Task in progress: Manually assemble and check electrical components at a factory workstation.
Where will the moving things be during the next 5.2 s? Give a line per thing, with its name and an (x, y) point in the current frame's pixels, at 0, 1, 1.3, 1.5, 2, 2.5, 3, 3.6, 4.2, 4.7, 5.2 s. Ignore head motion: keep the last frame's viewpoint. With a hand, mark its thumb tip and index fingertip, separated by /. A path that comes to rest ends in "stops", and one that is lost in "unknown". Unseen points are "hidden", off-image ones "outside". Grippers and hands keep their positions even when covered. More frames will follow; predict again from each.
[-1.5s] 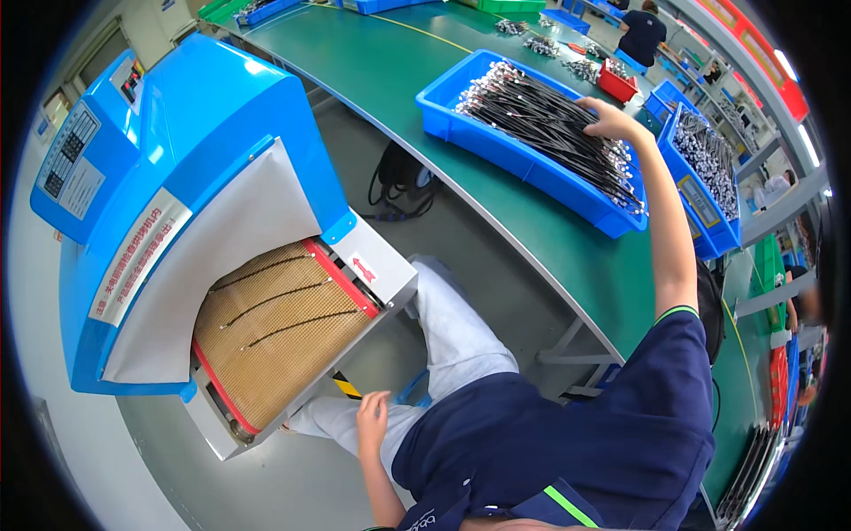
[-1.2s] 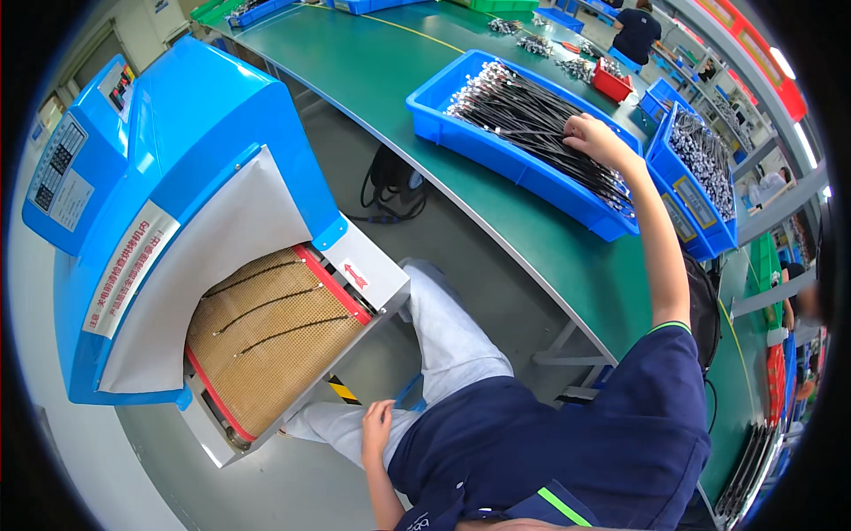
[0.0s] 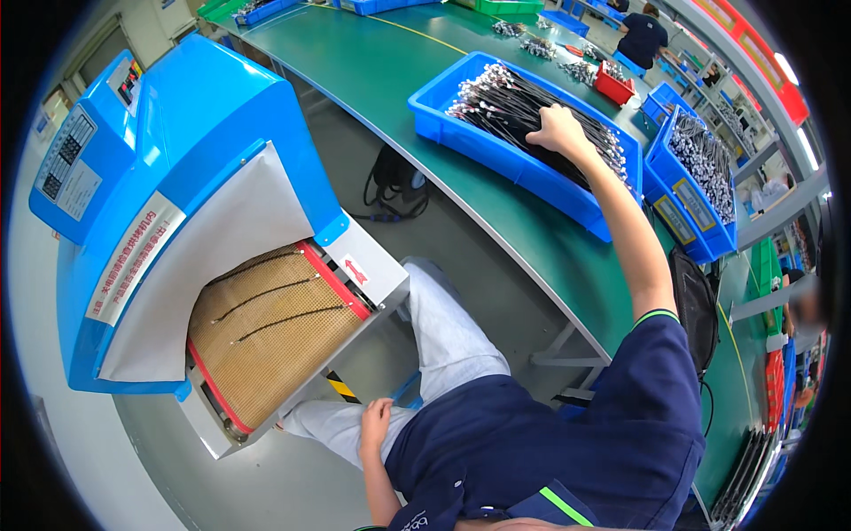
bundle of black cables with white connectors: (558, 133) (599, 91) (647, 107) (656, 124) (661, 133) (673, 93) (606, 110) (666, 82) (700, 120) (636, 196) (697, 197)
left hand: (388, 405)/(390, 401) (390, 405)/(392, 402) (390, 405)/(392, 402) (389, 406)/(391, 403) (386, 402)/(389, 398) (406, 365)/(411, 359) (411, 388)/(414, 384) stops
right hand: (528, 139)/(545, 118) (584, 90)/(592, 84) (639, 92)/(633, 93) (654, 110)/(643, 102) (662, 99)/(665, 95) (658, 69)/(662, 72) (594, 118)/(598, 106) (651, 55)/(657, 59) (678, 112)/(687, 110) (625, 217)/(625, 195) (680, 208)/(686, 169)

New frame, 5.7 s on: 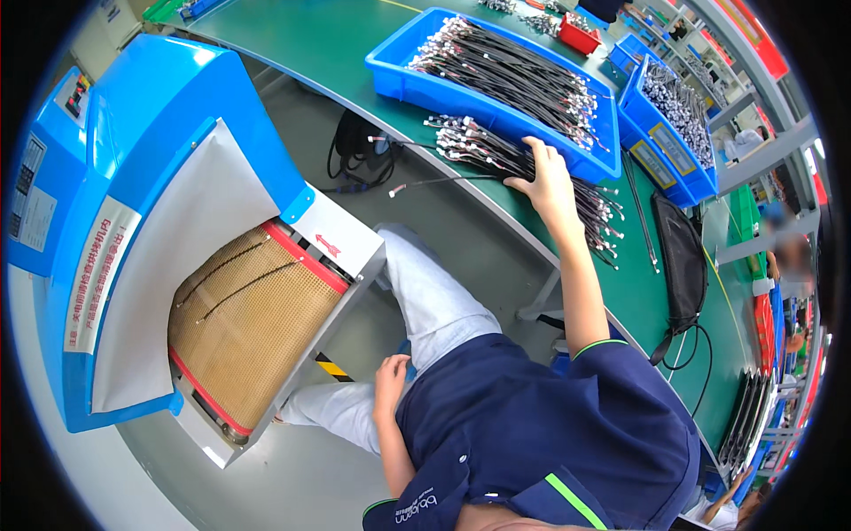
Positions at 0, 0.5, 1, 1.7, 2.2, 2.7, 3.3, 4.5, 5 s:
black cable with white connectors: hidden hidden (541, 164) (482, 268) (431, 317) (429, 321) (426, 320) (395, 323) (705, 212)
left hand: (403, 362)/(406, 358) (404, 365)/(407, 360) (403, 365)/(405, 361) (367, 353)/(364, 341) (371, 367)/(365, 360) (381, 366)/(371, 358) (381, 368)/(376, 361) (334, 382)/(325, 375) (344, 359)/(343, 346)
right hand: (509, 182)/(527, 137) (527, 182)/(537, 173) (551, 154)/(557, 151) (495, 266)/(492, 256) (407, 343)/(399, 336) (394, 354)/(387, 348) (392, 356)/(388, 349) (416, 320)/(407, 312) (730, 202)/(727, 190)

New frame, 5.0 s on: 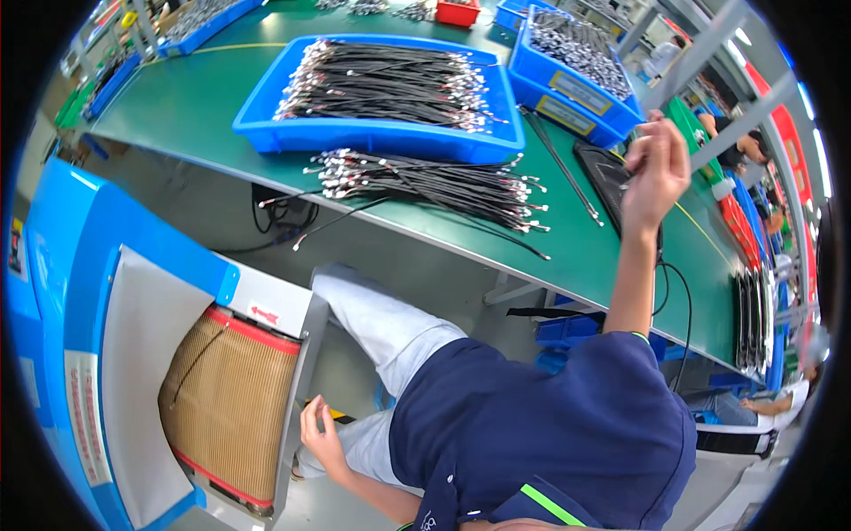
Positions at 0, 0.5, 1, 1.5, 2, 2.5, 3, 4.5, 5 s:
black cable with white connectors: (633, 151) (661, 168) hidden hidden hidden hidden hidden hidden hidden
black cable with white connectors: hidden hidden hidden (471, 176) (375, 361) (369, 355) (368, 367) (331, 378) (328, 382)
left hand: (323, 410)/(317, 399) (322, 405)/(320, 397) (335, 405)/(333, 397) (342, 408)/(338, 401) (335, 416)/(329, 412) (349, 410)/(340, 408) (353, 409)/(348, 404) (313, 447)/(306, 446) (311, 455)/(305, 454)
right hand: (659, 131)/(652, 118) (681, 151)/(681, 151) (622, 130)/(620, 119) (487, 195)/(489, 189) (387, 363)/(374, 356) (356, 388)/(347, 388) (357, 398)/(345, 397) (372, 330)/(366, 325) (370, 324)/(359, 322)

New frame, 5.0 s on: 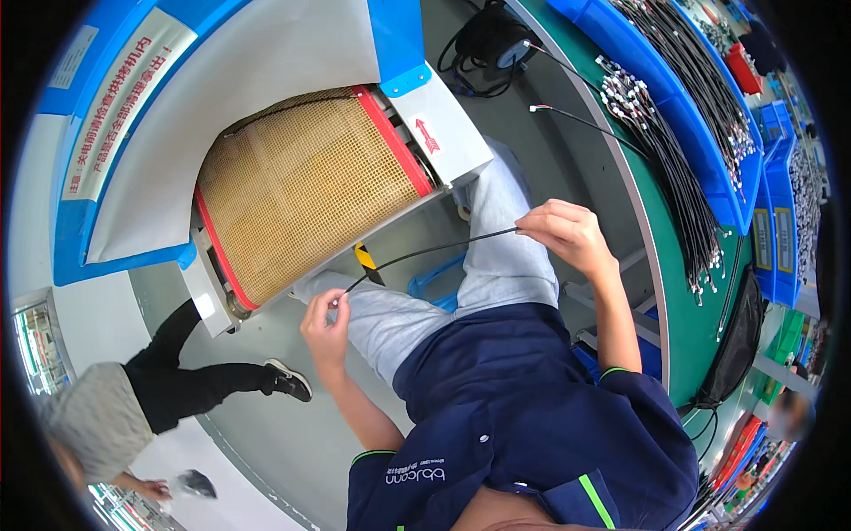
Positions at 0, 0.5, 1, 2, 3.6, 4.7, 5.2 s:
black cable with white connectors: (433, 248) (429, 251) (423, 249) (421, 268) (325, 159) stops
black cable with white connectors: hidden hidden hidden hidden hidden (528, 270) (470, 230)
left hand: (343, 297)/(339, 292) (337, 303)/(333, 299) (335, 309)/(331, 304) (329, 314)/(325, 311) (332, 273)/(327, 259) (419, 266)/(422, 253) (388, 278)/(390, 272)
right hand: (526, 235)/(522, 225) (519, 238)/(522, 234) (513, 240)/(515, 234) (510, 246)/(513, 241) (652, 188)/(664, 181) (498, 273)/(498, 264) (510, 250)/(503, 239)

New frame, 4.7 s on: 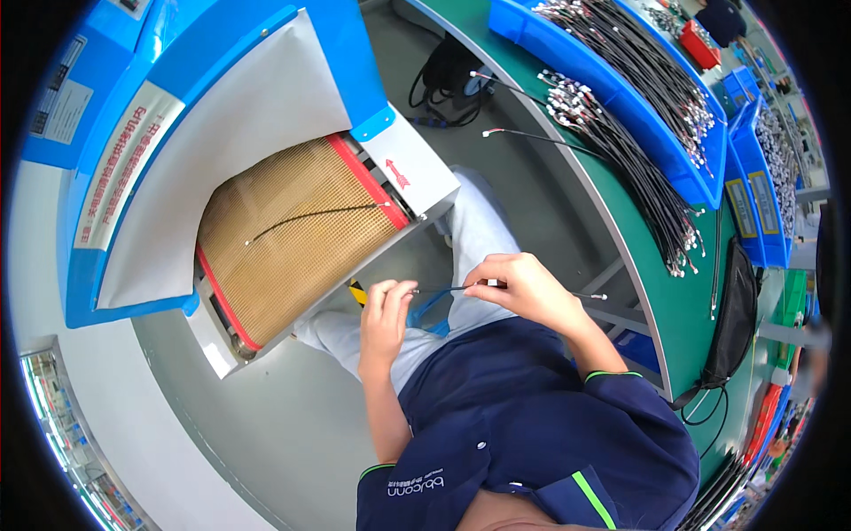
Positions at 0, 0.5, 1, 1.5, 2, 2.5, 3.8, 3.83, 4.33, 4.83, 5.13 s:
black cable with white connectors: (503, 285) (445, 257) (435, 272) (457, 266) (450, 264) (464, 269) (462, 272) (462, 272) (419, 277) (416, 275) (409, 272)
left hand: (403, 296)/(403, 283) (377, 311)/(378, 305) (382, 328)/(384, 322) (378, 324)/(382, 320) (376, 322)/(380, 317) (407, 305)/(407, 298) (410, 309)/(405, 302) (411, 310)/(405, 303) (365, 317)/(358, 312) (349, 324)/(341, 318) (334, 330)/(327, 325)
right hand: (473, 292)/(473, 284) (484, 270)/(476, 261) (483, 263)/(473, 254) (450, 277)/(439, 268) (472, 266)/(460, 258) (430, 307)/(416, 297) (431, 301)/(428, 292) (432, 300)/(429, 291) (473, 264)/(471, 258) (485, 249)/(483, 243) (493, 240)/(490, 234)

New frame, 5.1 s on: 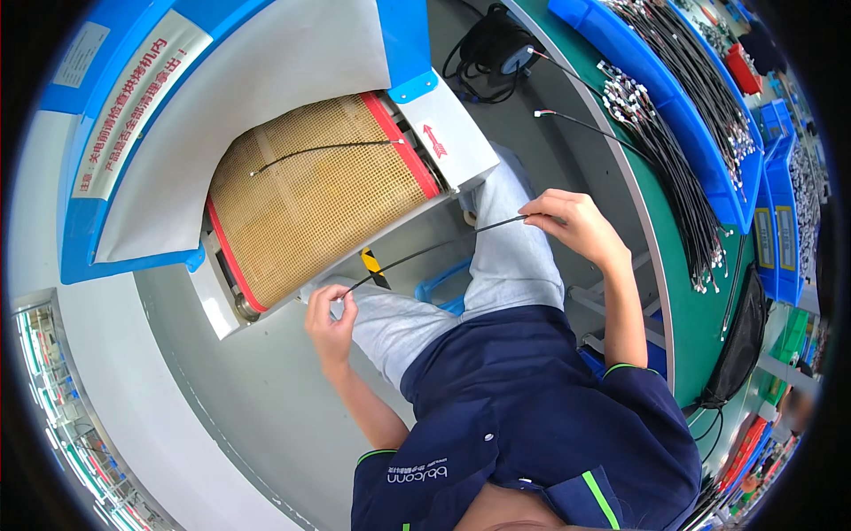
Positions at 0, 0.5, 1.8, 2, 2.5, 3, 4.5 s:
black cable with white connectors: (439, 244) (433, 253) (346, 179) stops
black cable with white connectors: hidden hidden hidden hidden hidden (700, 194) (517, 266)
left hand: (348, 296)/(341, 291) (340, 301)/(333, 296) (308, 260)/(302, 247) (360, 274)/(358, 263) (405, 284)/(409, 275) (408, 280)/(412, 271) (446, 292)/(439, 285)
right hand: (530, 224)/(528, 216) (528, 227)/(530, 223) (588, 182)/(589, 167) (664, 184)/(673, 178) (676, 185)/(684, 184) (709, 193)/(713, 190) (464, 289)/(461, 281)

